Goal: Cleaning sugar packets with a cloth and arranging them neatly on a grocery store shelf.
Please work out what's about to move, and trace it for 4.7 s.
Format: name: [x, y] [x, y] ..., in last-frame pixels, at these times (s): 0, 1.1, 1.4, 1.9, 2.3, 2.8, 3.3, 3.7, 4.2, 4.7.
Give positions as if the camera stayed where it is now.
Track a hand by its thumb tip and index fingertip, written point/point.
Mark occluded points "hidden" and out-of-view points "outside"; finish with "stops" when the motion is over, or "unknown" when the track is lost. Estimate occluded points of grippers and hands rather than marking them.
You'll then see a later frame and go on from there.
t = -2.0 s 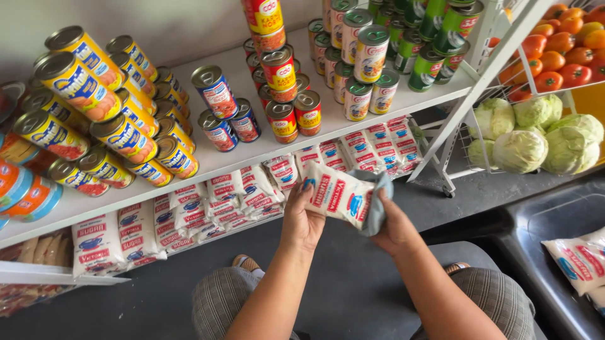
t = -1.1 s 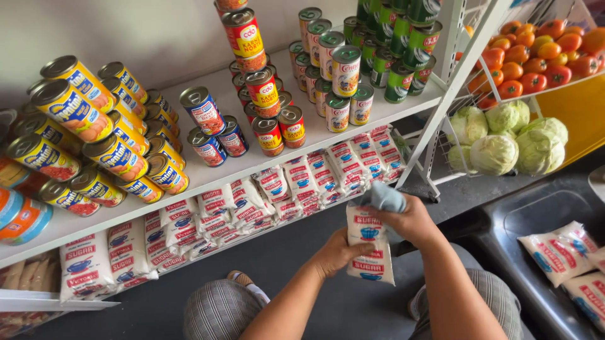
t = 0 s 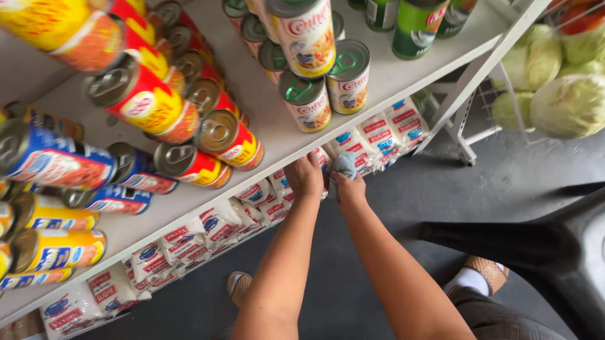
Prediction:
light blue cloth: [343, 168] [368, 171] [381, 147] outside outside outside [387, 237] [371, 227] [343, 245] [391, 236]
white sugar packet with red and blue print: [312, 168] [321, 161] [296, 156] stops
white sugar packet with red and blue print: outside outside outside outside outside [581, 260] [374, 280] [371, 269] [366, 270] [378, 256]
left hand: [317, 150]/[310, 157] [322, 160]/[304, 144] [351, 254]/[352, 233] [353, 301]/[350, 267] [380, 309]/[381, 277] [600, 314]/[575, 257] [364, 319]/[396, 281] [373, 306]/[369, 271] [357, 280]/[357, 240] [395, 304]/[373, 266]
right hand: [334, 168]/[342, 167] [358, 168]/[361, 171] [381, 157]/[373, 156] [604, 236]/outside outside outside [387, 249]/[390, 219] [384, 216]/[385, 218] [355, 265]/[352, 233] [388, 226]/[390, 224]

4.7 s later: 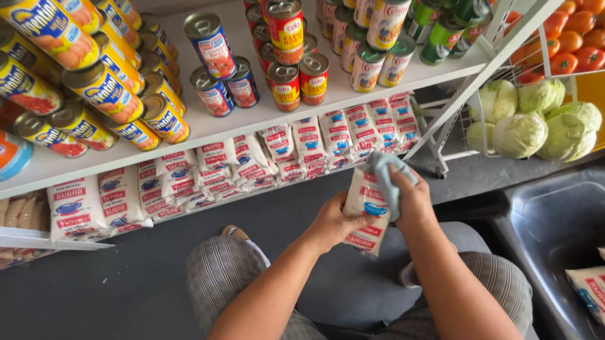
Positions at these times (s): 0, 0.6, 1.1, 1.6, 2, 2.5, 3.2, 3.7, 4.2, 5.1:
light blue cloth: [389, 178] [350, 194] [471, 194] [400, 205] [354, 212] [353, 210] [332, 153] [365, 155] outside outside
white sugar packet with red and blue print: [367, 212] [317, 163] [327, 177] [335, 179] [322, 174] [320, 185] [312, 145] [343, 133] [309, 143] [309, 143]
white sugar packet with red and blue print: outside outside outside outside outside outside outside outside outside [598, 214]
left hand: [384, 222]/[369, 203] [334, 180]/[318, 164] [330, 189]/[320, 167] [340, 191]/[327, 169] [329, 186]/[316, 167] [327, 184]/[298, 171] [323, 138]/[318, 139] [344, 143]/[331, 128] [599, 268]/outside [604, 248]/outside
right hand: [389, 168]/[389, 169] [338, 204]/[346, 188] [460, 207]/[466, 188] [555, 200]/[553, 193] [335, 200]/[340, 186] [338, 198]/[344, 198] [321, 153]/[334, 148] [360, 147]/[370, 139] outside outside

